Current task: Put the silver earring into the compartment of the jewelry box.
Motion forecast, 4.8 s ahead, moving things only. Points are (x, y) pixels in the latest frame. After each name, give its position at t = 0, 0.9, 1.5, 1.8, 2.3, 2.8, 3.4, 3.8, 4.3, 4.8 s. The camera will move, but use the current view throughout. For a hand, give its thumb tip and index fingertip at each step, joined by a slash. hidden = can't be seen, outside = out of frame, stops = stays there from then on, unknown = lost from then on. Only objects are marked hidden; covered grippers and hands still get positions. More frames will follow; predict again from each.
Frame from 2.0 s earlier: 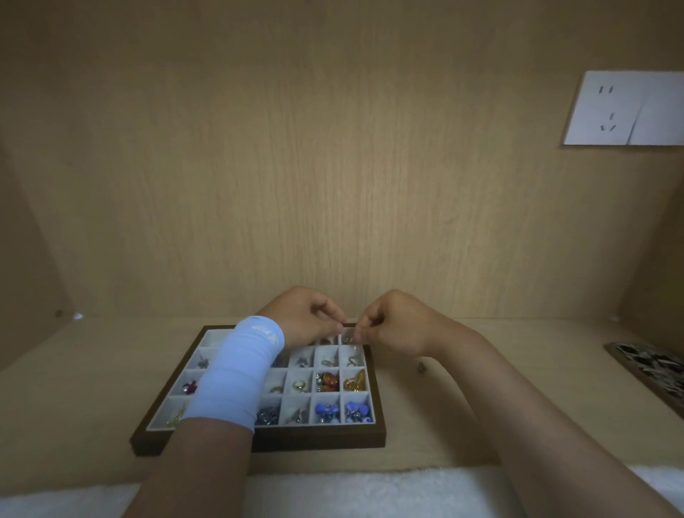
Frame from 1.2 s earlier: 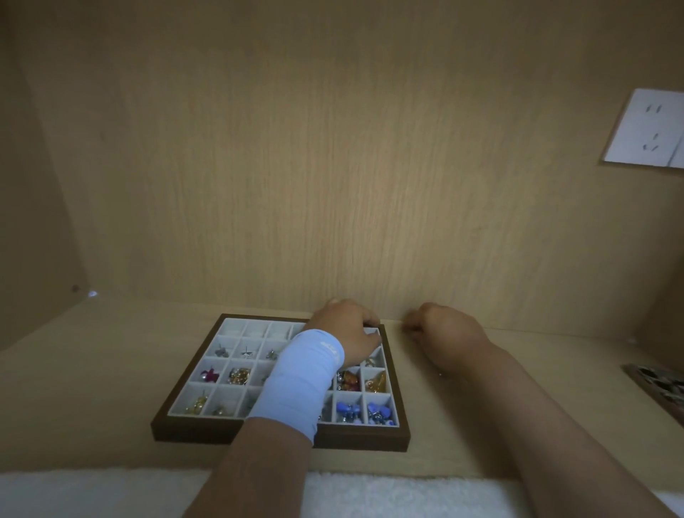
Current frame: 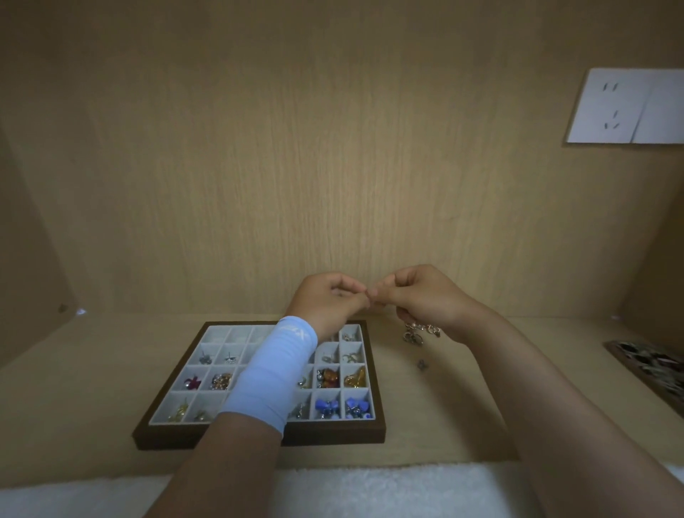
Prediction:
silver hoop earring: (411, 335) (411, 335) (403, 332) (394, 312) (380, 309) (327, 305) (260, 317) (273, 328) (285, 339) (285, 339)
left hand: (373, 297)/(369, 293) (367, 321)/(381, 323) (376, 325)/(387, 317) (381, 323)/(392, 312) (378, 309)/(379, 304) (329, 304)/(325, 306) (235, 326)/(240, 320) (233, 348)/(233, 316) (240, 344)/(247, 315) (366, 336)/(374, 327)
right hand: (372, 291)/(370, 299) (408, 309)/(406, 313) (408, 333)/(395, 331) (405, 315)/(391, 313) (382, 308)/(376, 299) (327, 301)/(329, 309) (265, 320)/(265, 326) (284, 329)/(285, 331) (324, 312)/(325, 317) (405, 342)/(392, 321)

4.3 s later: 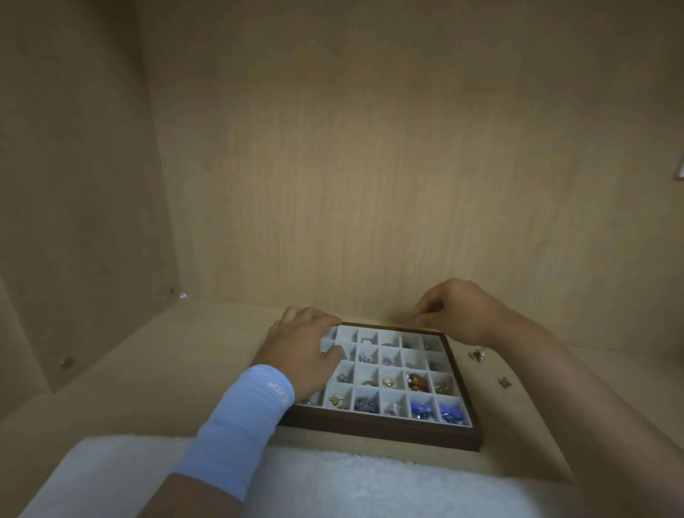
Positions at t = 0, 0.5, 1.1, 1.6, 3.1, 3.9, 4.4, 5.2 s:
silver drop earring: (477, 356) (477, 356) (488, 346) (483, 332) (330, 313) (349, 313) (332, 341) (313, 306)
left hand: (339, 340)/(343, 314) (458, 347)/(464, 340) (479, 344)/(482, 334) (482, 331)/(482, 328) (327, 321)/(328, 324) (353, 371)/(350, 372) (295, 372)/(298, 368) (315, 303)/(314, 291)
right hand: (413, 320)/(414, 325) (486, 359)/(471, 337) (489, 347)/(484, 344) (488, 335)/(480, 332) (329, 304)/(324, 307) (346, 303)/(343, 306) (329, 328)/(325, 335) (312, 305)/(312, 303)

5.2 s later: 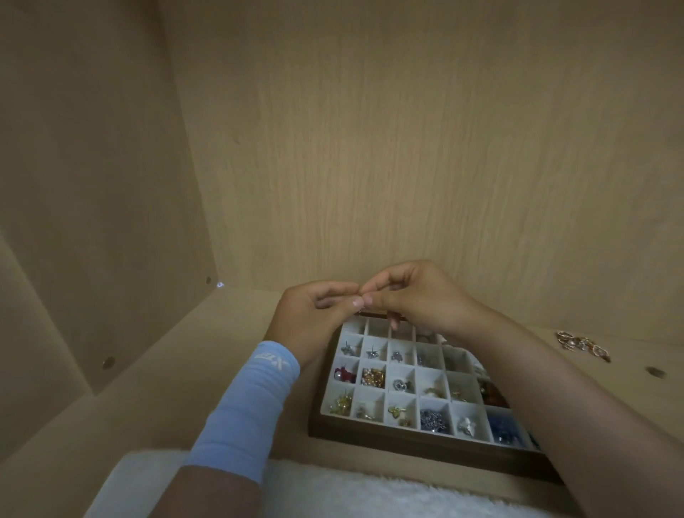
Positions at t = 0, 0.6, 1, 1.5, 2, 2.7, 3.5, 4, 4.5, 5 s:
silver drop earring: (361, 302) (349, 309) (370, 308) (407, 326) (402, 330) hidden hidden (463, 340) (463, 404) (465, 408)
left hand: (363, 299)/(362, 285) (349, 314)/(346, 304) (368, 304)/(369, 295) (405, 327)/(409, 323) (402, 325)/(400, 329) (486, 327)/(495, 328) (383, 320)/(395, 318) (465, 342)/(468, 332) (463, 403)/(462, 402) (458, 404)/(466, 408)
right hand: (361, 302)/(361, 299) (351, 309)/(349, 306) (375, 305)/(368, 308) (408, 324)/(408, 324) (403, 323)/(403, 325) (513, 330)/(511, 333) (395, 329)/(413, 330) (467, 361)/(469, 346) (458, 413)/(468, 417) (476, 397)/(479, 407)

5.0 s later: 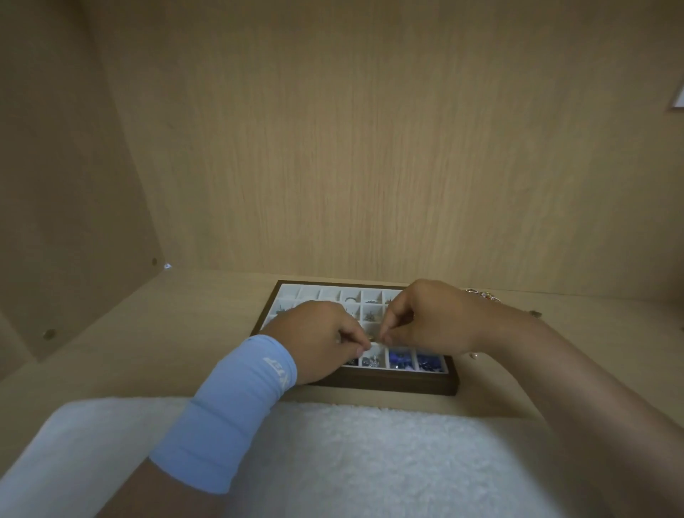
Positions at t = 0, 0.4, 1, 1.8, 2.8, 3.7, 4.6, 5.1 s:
silver drop earring: (372, 347) (373, 362) stops
silver stud earring: (473, 355) (473, 355) (473, 355) (454, 309) (333, 262) hidden (334, 298) (334, 298)
left hand: (364, 343)/(372, 347) (369, 350)/(378, 354) (452, 328)/(455, 335) (456, 300)/(459, 293) (332, 265)/(332, 261) (345, 270)/(356, 269) (476, 295)/(479, 295) (470, 299)/(469, 303)
right hand: (379, 336)/(381, 344) (383, 339)/(375, 348) (486, 347)/(470, 341) (456, 305)/(452, 303) (334, 257)/(338, 266) (369, 271)/(369, 273) (494, 291)/(479, 285) (494, 294)/(484, 294)

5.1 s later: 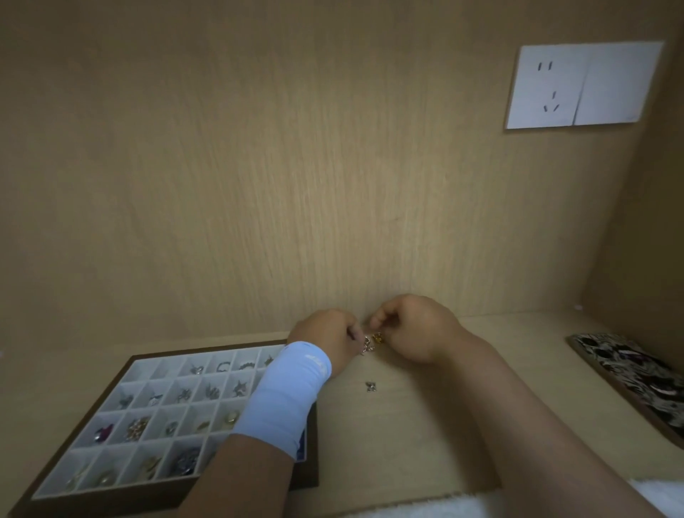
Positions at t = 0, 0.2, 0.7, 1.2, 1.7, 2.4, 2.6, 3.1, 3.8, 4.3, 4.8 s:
silver pearl earring: (367, 343) (363, 337) (354, 306) (268, 324) (193, 334) (192, 353) (188, 353) (181, 356) (185, 372) hidden hidden
left hand: (359, 342)/(358, 346) (360, 333)/(359, 342) (353, 298)/(351, 301) (263, 316)/(264, 312) (190, 324)/(195, 306) (178, 367)/(199, 364) (172, 360)/(188, 369) (178, 369)/(198, 363) (165, 369)/(187, 356) (166, 365)/(187, 364) (172, 364)/(185, 343)
right hand: (384, 332)/(372, 334) (370, 334)/(361, 331) (352, 312)/(348, 303) (275, 317)/(271, 317) (208, 323)/(208, 347) (203, 336)/(212, 349) (200, 336)/(206, 347) (190, 338)/(198, 345) (207, 342)/(201, 351) (197, 357)/(200, 367) (219, 338)/(207, 341)

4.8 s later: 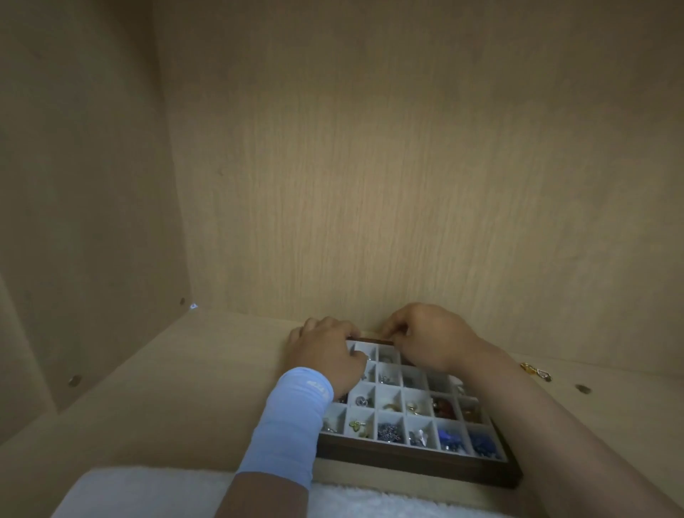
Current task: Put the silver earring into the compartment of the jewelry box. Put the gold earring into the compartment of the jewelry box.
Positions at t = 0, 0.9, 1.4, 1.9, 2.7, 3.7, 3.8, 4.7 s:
gold heart-shaped earring: (511, 370) (511, 370) (513, 367) (543, 336) (524, 324) (366, 350) (364, 353) hidden
left hand: (358, 346)/(361, 331) (477, 361)/(475, 337) (522, 375)/(511, 372) (536, 328)/(541, 331) (513, 325)/(518, 324) (359, 337)/(360, 334) (355, 342)/(356, 339) (350, 353)/(359, 356)
right hand: (396, 333)/(379, 333) (538, 370)/(522, 340) (520, 365)/(506, 358) (549, 327)/(548, 341) (531, 331)/(528, 332) (360, 343)/(361, 340) (356, 347)/(362, 349) (373, 362)/(355, 368)

